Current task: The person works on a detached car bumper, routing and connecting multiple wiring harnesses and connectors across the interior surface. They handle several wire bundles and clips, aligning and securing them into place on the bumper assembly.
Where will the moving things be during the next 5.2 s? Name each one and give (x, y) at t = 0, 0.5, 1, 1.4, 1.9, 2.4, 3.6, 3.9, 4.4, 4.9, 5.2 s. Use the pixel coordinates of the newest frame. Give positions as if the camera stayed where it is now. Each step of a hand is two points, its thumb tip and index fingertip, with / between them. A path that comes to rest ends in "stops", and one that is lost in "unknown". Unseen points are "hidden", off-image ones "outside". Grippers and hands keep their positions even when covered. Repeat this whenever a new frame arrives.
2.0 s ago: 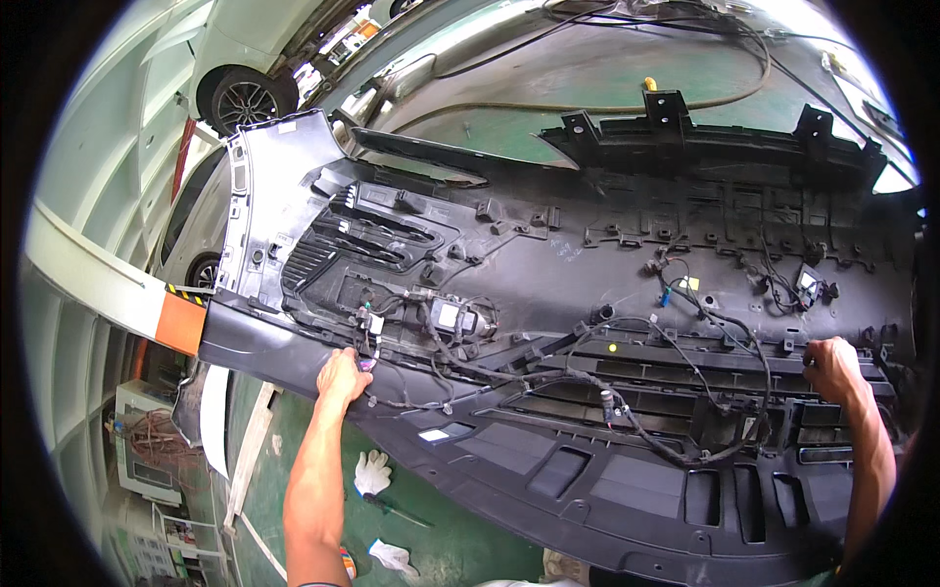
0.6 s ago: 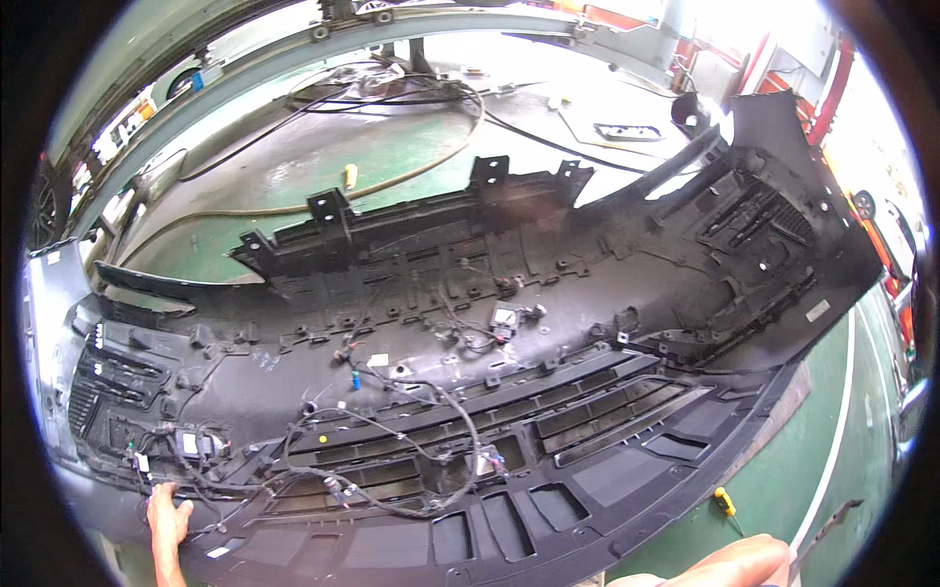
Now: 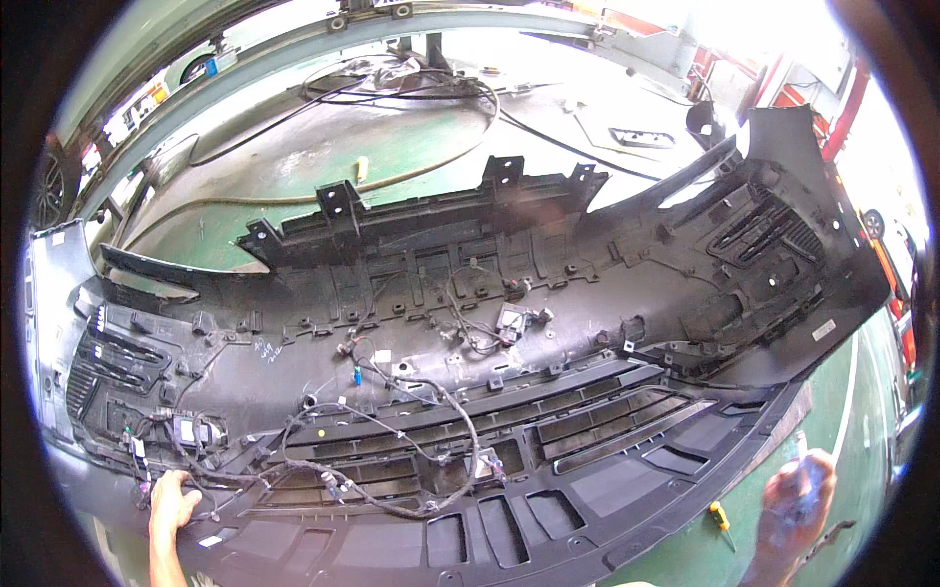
black wiring harness with connectors: (376, 502) (376, 502) (376, 502) (376, 502) (376, 502) (376, 502) (388, 507) (397, 507) (431, 489) (401, 460) (380, 460)
lit cigarette: (802, 452) (773, 483) (768, 404) (621, 487) (533, 551) hidden hidden hidden hidden hidden hidden
left hand: (196, 500)/(182, 478) (201, 506)/(190, 484) (212, 495)/(202, 472) (242, 499)/(237, 475) (245, 505)/(239, 480) (243, 503)/(239, 479) (256, 512)/(247, 487) (259, 512)/(250, 489) (295, 457)/(286, 423) (363, 382)/(365, 368) (361, 406)/(361, 370)
right hand: (816, 478)/(814, 457) (777, 483)/(781, 479) (767, 435)/(768, 414) (640, 523)/(610, 485) outside/(538, 577) outside (456, 413)/(468, 378) (434, 406)/(443, 398) (441, 424)/(435, 399) (410, 501)/(394, 454) (487, 388)/(497, 362)

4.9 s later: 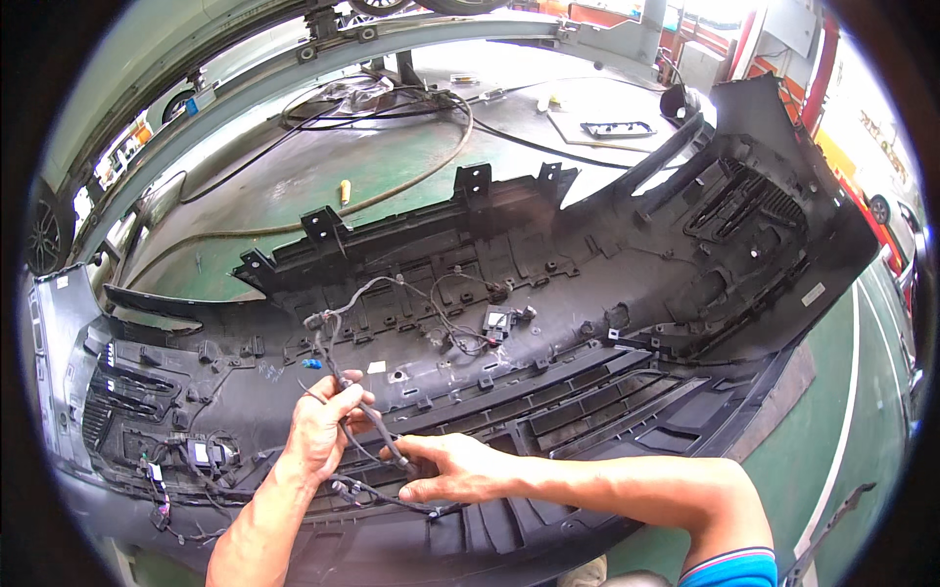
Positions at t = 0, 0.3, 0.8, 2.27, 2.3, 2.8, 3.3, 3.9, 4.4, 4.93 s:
black wiring harness with connectors: (397, 458) (382, 461) (401, 485) (410, 357) (438, 339) (423, 361) (421, 377) (371, 343) (359, 355) (361, 369)
left hand: (354, 388)/(357, 376) (352, 408)/(350, 376) (380, 505)/(380, 434) (408, 248)/(381, 199) (423, 269)/(398, 220) (381, 474)/(383, 413) (336, 412)/(333, 401) (316, 415)/(314, 414) (297, 420)/(302, 429) (283, 429)/(283, 427)
right hand: (404, 494)/(389, 453) (477, 387)/(486, 362) (446, 281)/(458, 293) (476, 316)/(469, 326) (469, 321)/(463, 340) (499, 393)/(480, 370) (559, 418)/(521, 382) (561, 359)/(517, 265) (572, 345)/(532, 267) (575, 397)/(532, 354)

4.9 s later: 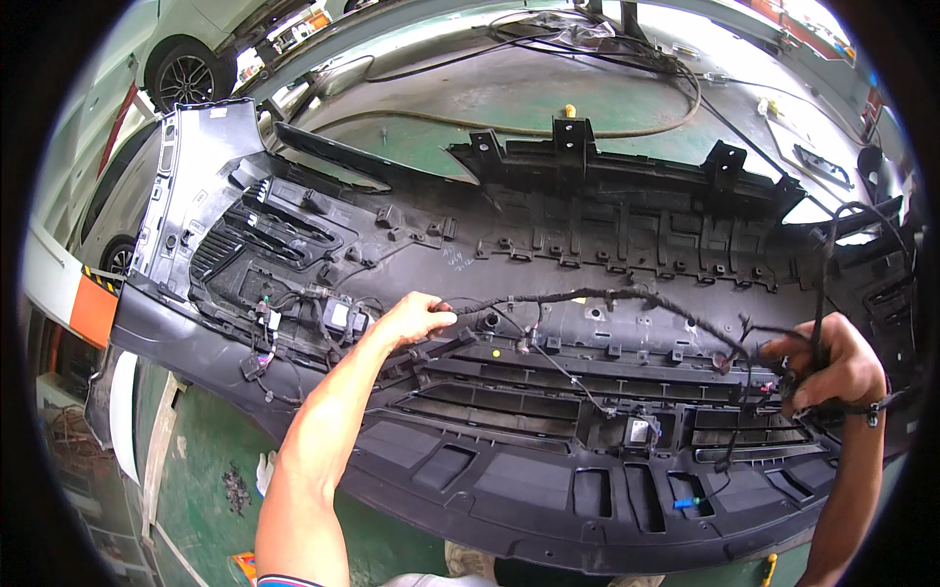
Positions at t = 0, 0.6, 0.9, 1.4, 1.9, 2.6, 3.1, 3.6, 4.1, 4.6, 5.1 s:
black wiring harness with connectors: (595, 293) (596, 291) (591, 269) (612, 336) (612, 373) (581, 330) (633, 342) (547, 323) (557, 317) (552, 336) (527, 340)
left hand: (452, 321)/(450, 319) (458, 362)/(462, 330) (434, 364)/(427, 342) (423, 325)/(441, 308) (430, 366)/(421, 366) (456, 326)/(442, 344) (457, 333)/(449, 338) (449, 324)/(445, 325) (447, 327)/(446, 320) (445, 337)/(439, 330) (424, 347)/(422, 345)
right hand: (798, 405)/(774, 350) (867, 296)/(825, 239) (833, 227)/(797, 212) (806, 300)/(788, 296) (810, 350)/(809, 343) (761, 357)/(760, 343) (558, 340)/(559, 313) (551, 331)/(558, 323) (578, 334)/(576, 299) (551, 316)/(565, 310) (525, 323)/(530, 312)

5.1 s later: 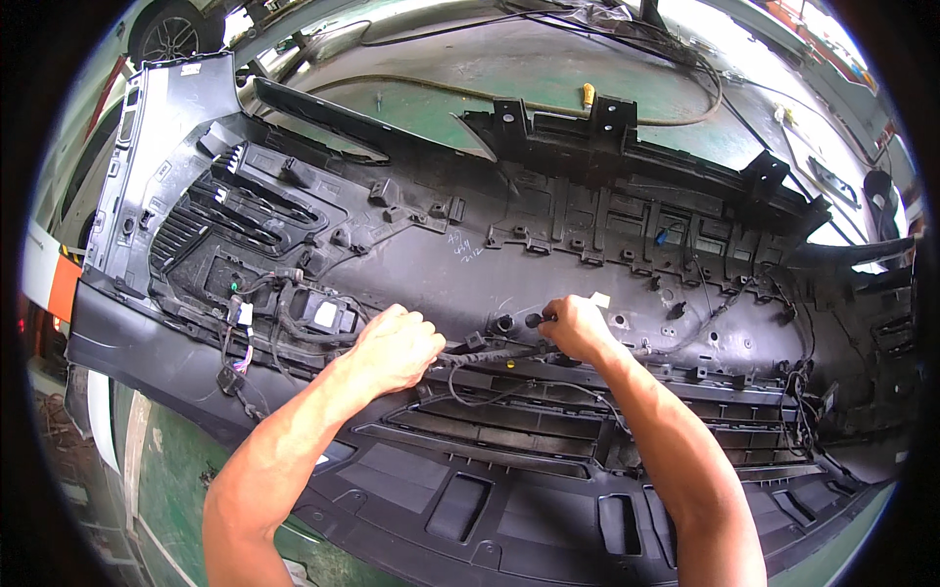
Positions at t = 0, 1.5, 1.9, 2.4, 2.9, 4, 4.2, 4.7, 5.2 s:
black wiring harness with connectors: (546, 349) (609, 340) (573, 364) (540, 341) (542, 342) (530, 346) stops
left hand: (427, 355)/(424, 353) (416, 333)/(413, 330) (410, 330)/(410, 328) (417, 319)/(416, 315) (483, 332)/(478, 312) (490, 368)/(480, 360) (491, 368)/(480, 361) (490, 362)/(481, 358) (486, 359)/(479, 357)
right hand: (542, 328)/(546, 313) (705, 364)/(708, 352) (626, 357)/(630, 343) (539, 348)/(539, 318) (552, 317)/(571, 305) (528, 331)/(536, 328) (530, 329)/(535, 320) (524, 324)/(530, 318) (521, 321)/(531, 317)

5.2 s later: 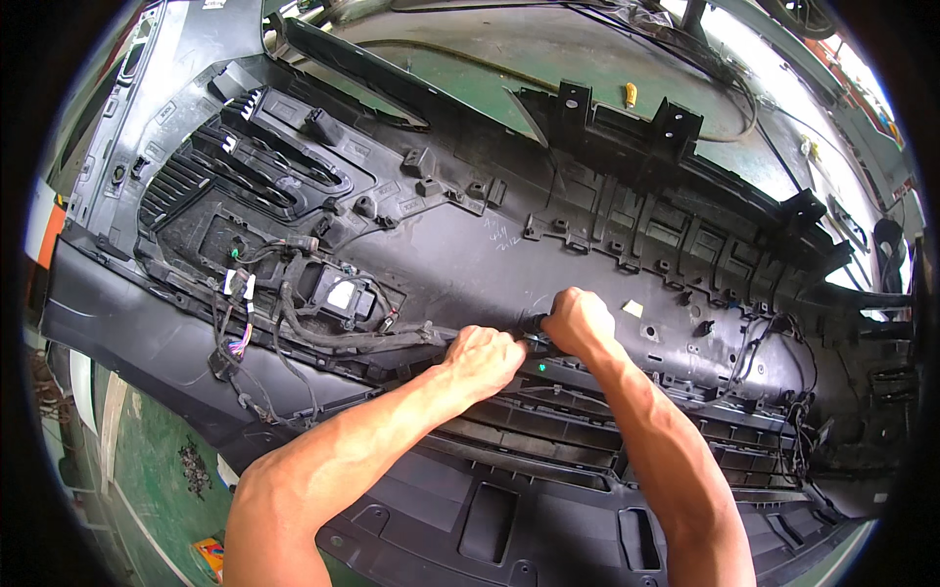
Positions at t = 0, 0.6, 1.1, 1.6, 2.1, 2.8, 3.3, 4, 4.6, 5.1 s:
black wiring harness with connectors: (555, 349) (557, 343) (577, 343) (584, 344) (600, 357) (605, 354) (633, 374) (680, 417) (680, 404) (665, 396)
left hand: (513, 358)/(505, 355) (508, 344)/(531, 318) (506, 342)/(530, 324) (507, 340)/(530, 323) (515, 347)/(529, 322) (525, 331)/(537, 311) (523, 328)/(527, 304) (485, 348)/(493, 322) outside unknown
right hand: (551, 320)/(560, 317) (546, 318)/(559, 319) (544, 326)/(565, 326) (538, 324)/(557, 329) (544, 323)/(560, 332) (545, 329)/(551, 335) (649, 345)/(652, 338) (691, 417)/(696, 405) (676, 424)/(683, 414) (661, 425)/(667, 415)

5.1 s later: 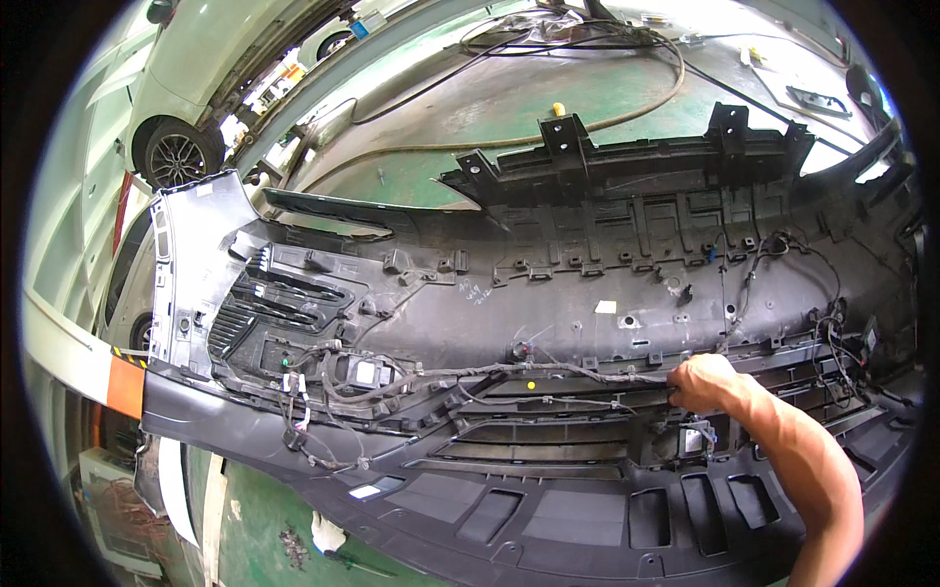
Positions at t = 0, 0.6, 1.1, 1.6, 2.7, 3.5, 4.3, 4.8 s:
black wiring harness with connectors: (585, 371) (584, 372) (573, 373) (585, 377) (557, 370) (560, 356) (571, 357) (597, 363)
lit cigarette: hidden (484, 547) (420, 499) (424, 493) (441, 495) stops
left hand: outside outside/(504, 554) (452, 535)/(435, 486) (450, 528)/(441, 485) (467, 531)/(456, 486) stops
right hand: (675, 402)/(682, 390) (665, 390)/(673, 381) (653, 373)/(656, 358) (694, 332)/(689, 318) (628, 371)/(626, 362) (595, 357)/(595, 347) (594, 364)/(593, 354) (675, 362)/(665, 343)

